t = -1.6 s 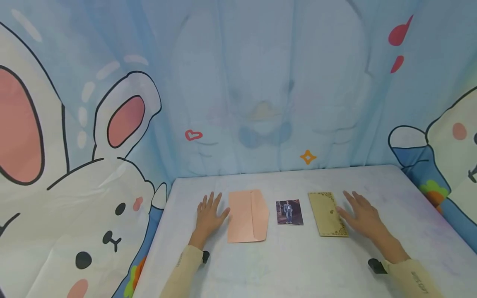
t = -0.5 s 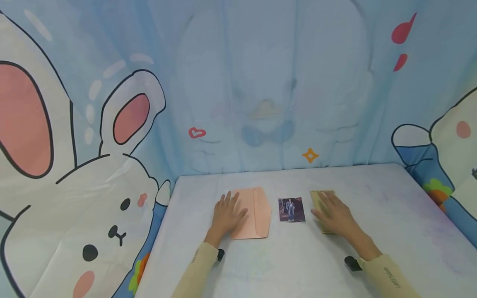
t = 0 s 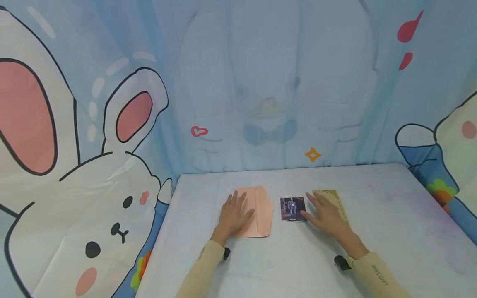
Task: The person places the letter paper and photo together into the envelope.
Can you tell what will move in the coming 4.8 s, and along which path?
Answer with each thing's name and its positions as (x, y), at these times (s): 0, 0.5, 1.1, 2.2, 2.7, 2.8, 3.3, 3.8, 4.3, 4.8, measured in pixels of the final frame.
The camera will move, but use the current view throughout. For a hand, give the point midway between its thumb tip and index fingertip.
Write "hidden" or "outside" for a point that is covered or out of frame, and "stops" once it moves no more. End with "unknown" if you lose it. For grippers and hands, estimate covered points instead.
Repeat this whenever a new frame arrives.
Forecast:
left hand: (262, 199) (265, 200) (269, 202) (271, 204) (271, 207) (271, 208) (269, 211) stops
right hand: (316, 201) (301, 204) (281, 209) (276, 213) stops

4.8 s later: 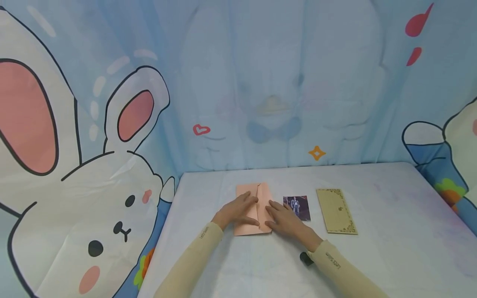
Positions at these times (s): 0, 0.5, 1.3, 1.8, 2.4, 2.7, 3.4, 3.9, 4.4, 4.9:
dark photo of a standing figure: (297, 208) (297, 208) (297, 208) (296, 208) (295, 207) (297, 207) (290, 204) (285, 204) (281, 206) (277, 207)
right hand: (279, 212) (282, 210) (297, 204) (309, 201) (313, 199) (318, 197) (313, 194) (307, 193) (302, 194) (298, 196)

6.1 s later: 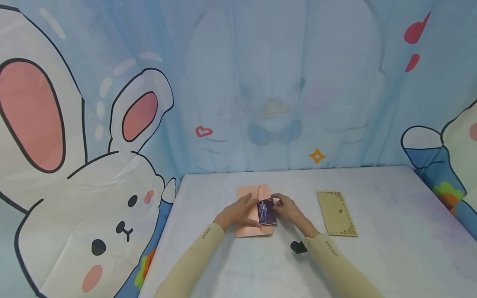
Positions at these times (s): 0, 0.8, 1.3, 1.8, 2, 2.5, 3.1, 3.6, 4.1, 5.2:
right hand: (285, 200) (277, 202) (274, 202) (271, 202) (271, 203) (273, 202) (281, 202) (291, 203) (304, 202) (336, 201)

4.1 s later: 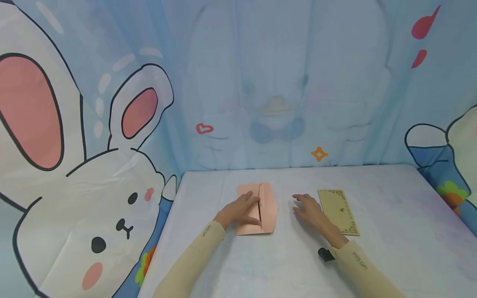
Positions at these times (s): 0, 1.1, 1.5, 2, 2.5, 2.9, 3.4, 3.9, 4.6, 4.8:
tan decorated letter paper: (338, 212) (338, 212) (337, 212) (335, 210) (338, 211) (337, 210) (330, 209) (322, 209) (307, 207) (302, 207)
right hand: (305, 200) (338, 200) (344, 203) (345, 201) (362, 203) (362, 204) (355, 203) (347, 202) (330, 199) (326, 199)

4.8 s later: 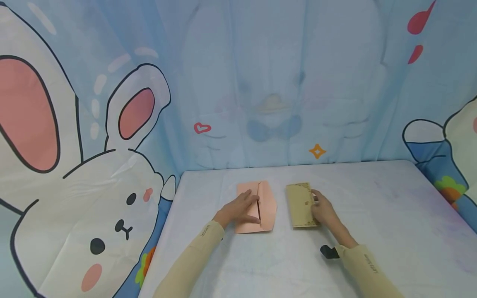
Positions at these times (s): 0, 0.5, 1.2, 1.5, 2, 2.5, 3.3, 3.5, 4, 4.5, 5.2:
tan decorated letter paper: (301, 204) (290, 205) (278, 204) (272, 204) (267, 204) (265, 205) (262, 206) (261, 206) (260, 206) (259, 206) hidden
right hand: (325, 196) (313, 196) (301, 194) (296, 195) (290, 195) (282, 196) (276, 198) (275, 198) (272, 200) (271, 196) (285, 198)

